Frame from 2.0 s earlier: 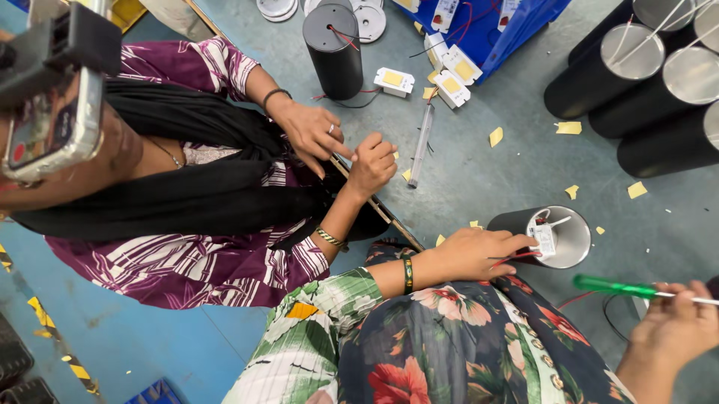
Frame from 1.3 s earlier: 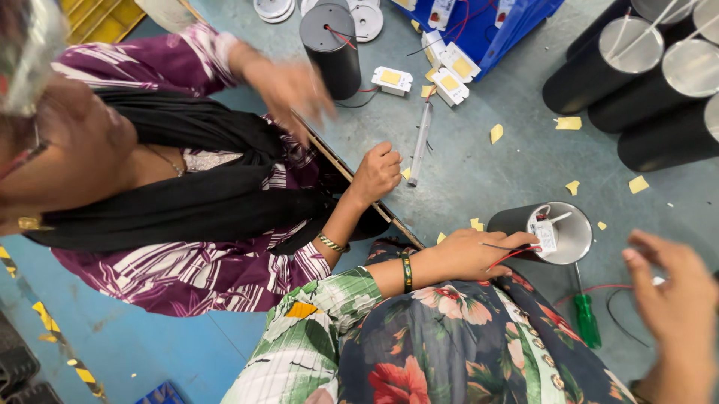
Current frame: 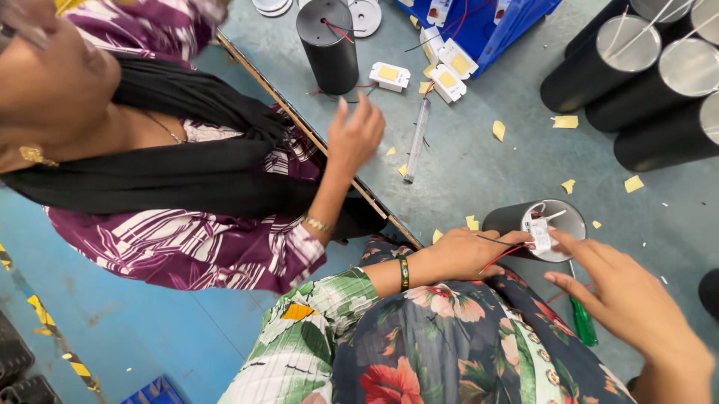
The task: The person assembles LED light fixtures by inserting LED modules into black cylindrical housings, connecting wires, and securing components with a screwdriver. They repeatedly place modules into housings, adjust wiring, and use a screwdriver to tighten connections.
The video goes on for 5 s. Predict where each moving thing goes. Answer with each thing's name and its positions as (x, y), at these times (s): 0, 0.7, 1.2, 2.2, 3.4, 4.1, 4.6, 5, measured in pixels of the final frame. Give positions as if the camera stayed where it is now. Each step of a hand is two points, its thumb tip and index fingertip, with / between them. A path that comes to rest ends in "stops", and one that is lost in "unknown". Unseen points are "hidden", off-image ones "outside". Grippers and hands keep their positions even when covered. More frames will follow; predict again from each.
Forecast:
black cylindrical housing with driver: (537, 230) (530, 248) (517, 259) (453, 164) (477, 149) stops
black cylindrical housing: (670, 134) (670, 134) (670, 134) (670, 134) (518, 255) (562, 260) stops
white LED driver with wires: hidden (647, 332) (647, 332) (647, 332) (647, 332) (652, 328) (676, 320) (645, 303)
left hand: (501, 277)/(529, 235) (496, 289)/(519, 255) (484, 297)/(507, 266) (443, 198)/(445, 174) (534, 289)/(548, 264) (563, 311)/(569, 303) (580, 310)/(587, 304) (592, 311)/(602, 304)
right hand: (547, 279)/(555, 235) (518, 293)/(556, 244) (503, 298)/(542, 252) (537, 363)/(586, 321) (525, 303)/(530, 294) (641, 338)/(679, 333) (690, 341)/(670, 310) (623, 320)/(639, 293)

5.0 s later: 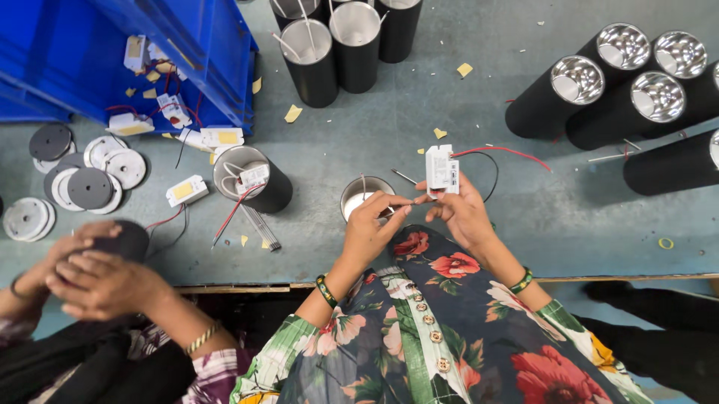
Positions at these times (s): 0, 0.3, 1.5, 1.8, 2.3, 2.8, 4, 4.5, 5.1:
white LED driver with wires: (442, 171) (438, 172) (401, 191) (404, 190) (440, 186) (441, 182) (407, 168) (409, 170) (449, 168)
left hand: (407, 210)/(408, 201) (409, 210)/(409, 202) (393, 219)/(392, 212) (391, 210)/(390, 204) (428, 206)/(424, 201) (425, 202)/(420, 199) (395, 185)/(394, 180) (398, 186)/(392, 186) (424, 191)/(423, 179)
right hand: (440, 193)/(433, 169) (433, 196)/(431, 174) (403, 218)/(411, 184) (408, 212)/(410, 185) (440, 209)/(439, 187) (438, 204)/(439, 184) (408, 187)/(413, 165) (410, 189)/(416, 169) (452, 191)/(444, 176)

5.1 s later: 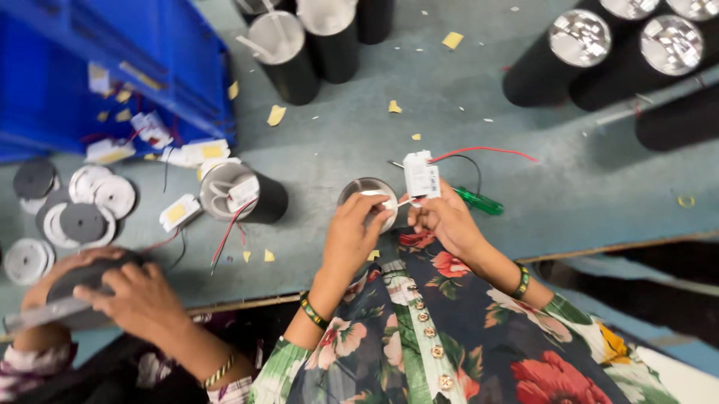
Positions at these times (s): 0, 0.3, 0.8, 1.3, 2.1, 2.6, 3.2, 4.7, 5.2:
white LED driver with wires: (421, 175) (421, 180) (426, 182) (430, 180) (426, 185) (423, 190) (416, 191) (386, 220) (398, 182)
yellow adhesive backing paper: hidden hidden hidden hidden hidden hidden hidden (385, 228) (391, 192)
left hand: (390, 213)/(388, 199) (388, 216)/(384, 208) (372, 202)/(372, 195) (394, 220)/(386, 218) (394, 221)/(386, 221) (396, 226)/(388, 226) (396, 226)/(388, 225) (359, 219)/(361, 214) (372, 177)/(369, 172)
right hand: (426, 202)/(416, 184) (421, 204)/(414, 190) (428, 205)/(420, 187) (424, 202)/(426, 189) (421, 207)/(424, 193) (420, 212)/(422, 193) (416, 214)/(417, 192) (399, 216)/(383, 200) (411, 180)/(391, 167)

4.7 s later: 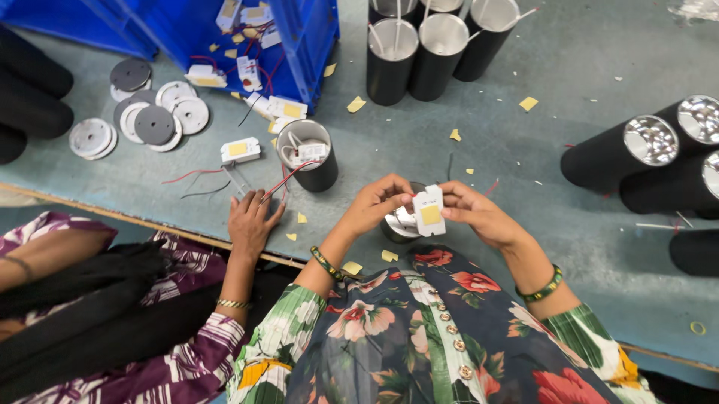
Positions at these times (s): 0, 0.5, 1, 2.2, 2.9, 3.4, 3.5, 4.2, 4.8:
white LED driver with wires: (429, 211) (445, 187) (422, 177) (419, 192) (421, 198) (421, 210) (424, 210) (429, 220) (401, 206)
yellow adhesive backing paper: (430, 214) (446, 187) (421, 178) (411, 194) (414, 199) (366, 183) (354, 187) (331, 217) (331, 217)
left hand: (407, 200)/(409, 197) (433, 169)/(429, 165) (414, 196)/(410, 188) (411, 206)/(404, 206) (412, 219)/(405, 206) (363, 193)/(357, 192) (350, 197)/(345, 195) (400, 209)/(398, 200) (389, 224)/(387, 218)
right hand: (444, 210)/(431, 194) (465, 186)/(447, 172) (450, 173)/(429, 182) (425, 196)/(422, 186) (437, 196)/(424, 191) (435, 207)/(420, 196) (439, 208)/(424, 195) (450, 230)/(433, 203) (417, 225)/(426, 206)

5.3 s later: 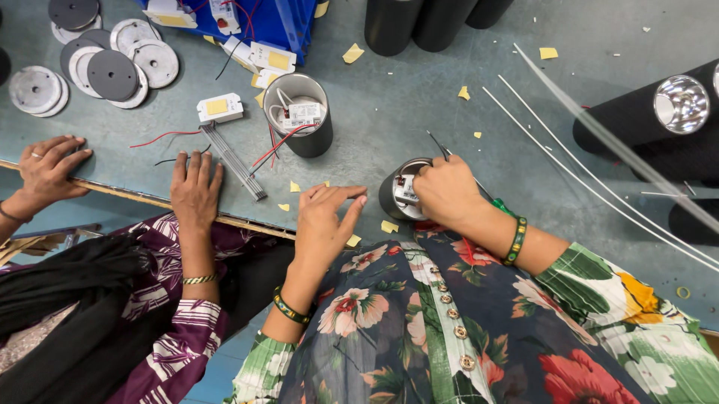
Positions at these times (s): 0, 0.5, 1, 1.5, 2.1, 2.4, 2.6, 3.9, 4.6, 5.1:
green-handled screwdriver: (498, 205) (498, 205) (481, 197) (583, 207) (488, 195) (488, 201) (464, 185) (566, 185) (476, 156) (476, 156)
black cylindrical housing: (407, 191) (407, 191) (416, 194) (418, 192) (422, 188) (423, 189) (421, 189) (429, 185) (301, 130) (302, 121)
black cylindrical housing: (443, 22) (443, 22) (443, 22) (443, 22) (443, 22) (443, 22) (443, 22) (443, 22) (443, 22) outside
white LED driver with wires: (408, 190) (401, 194) (430, 196) (430, 196) (430, 196) (430, 196) (430, 196) (430, 196) (305, 126) (306, 119)
left hand: (364, 199)/(362, 191) (373, 197)/(371, 186) (425, 239)/(432, 190) (418, 242)/(422, 224) (421, 239)/(428, 217) (421, 243)/(430, 220) (421, 241)/(429, 220) (417, 225)/(419, 202) (329, 163)/(306, 142) (334, 138)/(328, 122)
right hand: (428, 199)/(431, 191) (405, 205)/(406, 197) (463, 194)/(478, 182) (648, 217)/(580, 221) (481, 168)/(473, 196) (475, 183)/(468, 207) (465, 161)/(462, 192) (608, 159)/(563, 195) (487, 175)/(500, 156) (445, 12)/outside

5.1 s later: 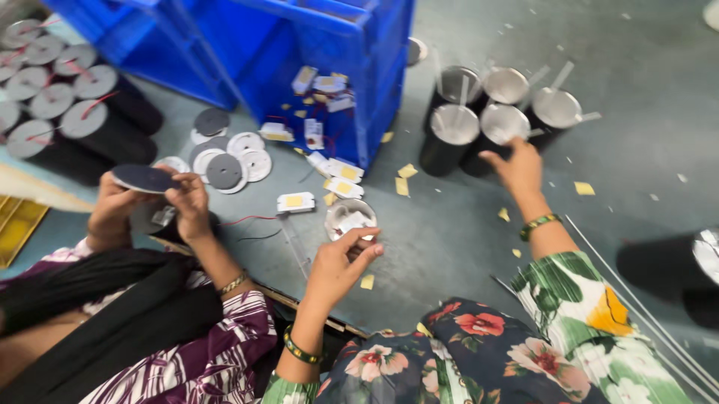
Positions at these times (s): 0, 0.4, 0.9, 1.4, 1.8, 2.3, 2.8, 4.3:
black cylindrical housing: (497, 137) (470, 210) (435, 197) (456, 239) (439, 240) (447, 248) (480, 308) outside
bunch of white LED drivers: (324, 90) (324, 90) (323, 65) (339, 89) (333, 96) (276, 82) (365, 155) (483, 232)
left hand: (374, 252)/(371, 236) (139, 177)/(139, 158) (116, 188)/(130, 159) (326, 105)/(308, 71) (340, 107)/(327, 79) (235, 106)/(224, 82) (360, 160)/(356, 135) (417, 297)/(414, 271)
right hand: (480, 154)/(507, 143) (494, 239)/(499, 234) (403, 174)/(414, 162) (472, 273)/(483, 264) (451, 275)/(463, 267) (454, 278)/(469, 269) (480, 335)/(496, 326) outside

